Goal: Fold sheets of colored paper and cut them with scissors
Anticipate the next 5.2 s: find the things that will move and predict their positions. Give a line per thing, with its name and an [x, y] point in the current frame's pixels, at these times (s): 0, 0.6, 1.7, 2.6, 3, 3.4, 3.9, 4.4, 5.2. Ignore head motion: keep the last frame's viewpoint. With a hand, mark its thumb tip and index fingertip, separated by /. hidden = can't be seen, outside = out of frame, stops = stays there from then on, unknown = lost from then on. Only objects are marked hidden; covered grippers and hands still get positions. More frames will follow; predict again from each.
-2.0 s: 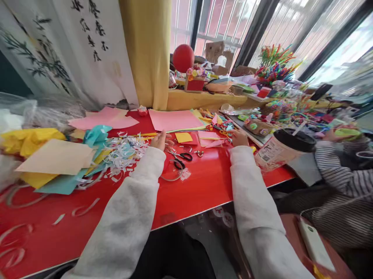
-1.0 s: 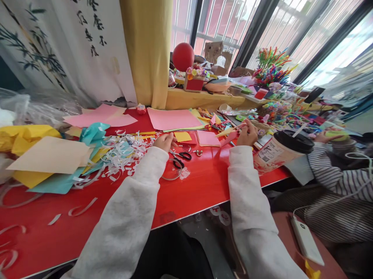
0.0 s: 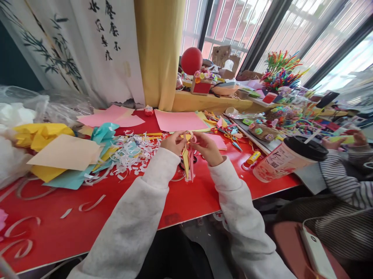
yellow folded paper piece with loop: [186, 159] [190, 165] [212, 119] [202, 114] [199, 110] [196, 109] [193, 107] [195, 109] [196, 110]
pink folded paper piece with loop: [191, 163] [221, 152] stops
left hand: [186, 140]/[185, 132] [188, 136]/[189, 131] [193, 139]/[191, 133] [191, 142]/[190, 133] [190, 142]/[190, 138] [190, 142]/[189, 137] [189, 141]/[189, 137] [189, 142]/[188, 131] [189, 141]/[190, 137]
right hand: [189, 145]/[188, 133] [212, 129]/[209, 124] [199, 131]/[193, 128] [195, 135]/[192, 129] [193, 136]/[192, 124] [192, 137]/[189, 125] [191, 139]/[186, 130] stops

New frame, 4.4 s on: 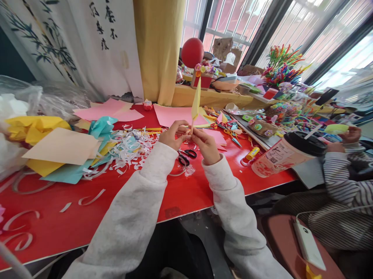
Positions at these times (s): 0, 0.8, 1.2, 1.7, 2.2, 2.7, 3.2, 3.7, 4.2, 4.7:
yellow folded paper piece with loop: [196, 102] [198, 104] [197, 104] [195, 103] [196, 106] [195, 109] [190, 110] [204, 116] [199, 115] [200, 121]
left hand: [190, 136]/[189, 125] [190, 136]/[190, 131] [191, 137]/[190, 133] [191, 137]/[191, 134] [192, 138]/[193, 134] [193, 139]/[194, 124] [191, 139]/[192, 134] [181, 132]/[185, 131] [188, 141]/[188, 137] [179, 138]/[181, 139]
right hand: [191, 134]/[186, 125] [191, 135]/[187, 125] [191, 135]/[186, 126] [189, 136]/[186, 128] [189, 137]/[187, 134] [190, 138]/[189, 137] [190, 138]/[187, 135] [189, 139]/[189, 140] [187, 138]/[189, 141] [182, 140]/[180, 139]

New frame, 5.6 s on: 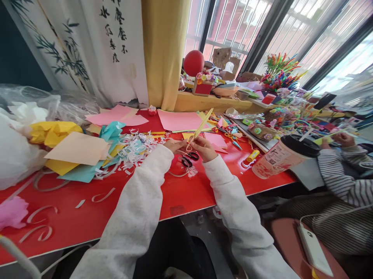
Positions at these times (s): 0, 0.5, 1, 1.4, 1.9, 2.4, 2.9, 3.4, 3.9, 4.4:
yellow folded paper piece with loop: [202, 125] [203, 126] [211, 132] [207, 129] [198, 124] [194, 126] [184, 125] [179, 124] [170, 128] [235, 141]
pink folded paper piece with loop: [220, 150] [220, 150] [220, 150] [220, 150] [220, 150] [220, 150] [220, 150] [220, 150] [220, 150] [235, 149]
left hand: [190, 141]/[190, 148] [194, 144]/[185, 145] [191, 144]/[183, 137] [191, 143]/[186, 142] [193, 145]/[188, 141] [188, 139]/[188, 141] [189, 139]/[186, 140] [188, 137]/[182, 136] [180, 128]/[179, 132] [167, 120]/[171, 127]
right hand: [190, 143]/[189, 141] [191, 142]/[189, 141] [195, 137]/[194, 139] [193, 140]/[194, 135] [191, 142]/[189, 139] [187, 146]/[187, 145] [186, 148]/[184, 145] [186, 143]/[184, 143] [187, 144]/[183, 143] [237, 147]/[241, 145]

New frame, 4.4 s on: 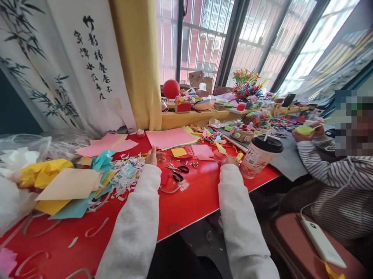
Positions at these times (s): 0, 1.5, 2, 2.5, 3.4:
pink folded paper piece with loop: [219, 157] hidden [227, 155] stops
small pale pink paper square: [203, 152] [203, 152] [203, 152] [201, 149] [205, 143]
left hand: [153, 143]/[158, 148] [163, 148]/[168, 157] [157, 133]/[162, 139] [186, 141]/[186, 141] [199, 140]/[199, 140]

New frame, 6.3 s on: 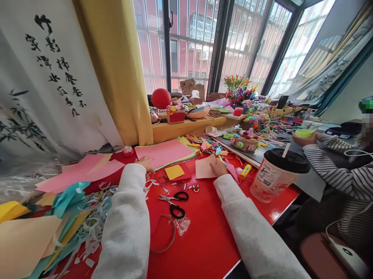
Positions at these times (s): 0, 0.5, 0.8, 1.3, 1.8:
large pink paper sheet: [164, 153] [164, 153] [164, 148] [163, 150] [166, 145]
left hand: [157, 170]/[157, 159] [150, 165]/[152, 162] [142, 153]/[144, 150] [154, 158]/[148, 160] [153, 152]/[150, 150]
right hand: [209, 160]/[210, 159] [204, 159]/[211, 149] [183, 149]/[180, 154] [162, 149]/[160, 155] [166, 159]/[164, 156]

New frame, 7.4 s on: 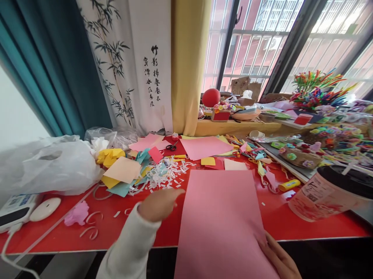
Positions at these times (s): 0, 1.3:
left hand: [173, 202]/[184, 192] [191, 191]/[190, 194]

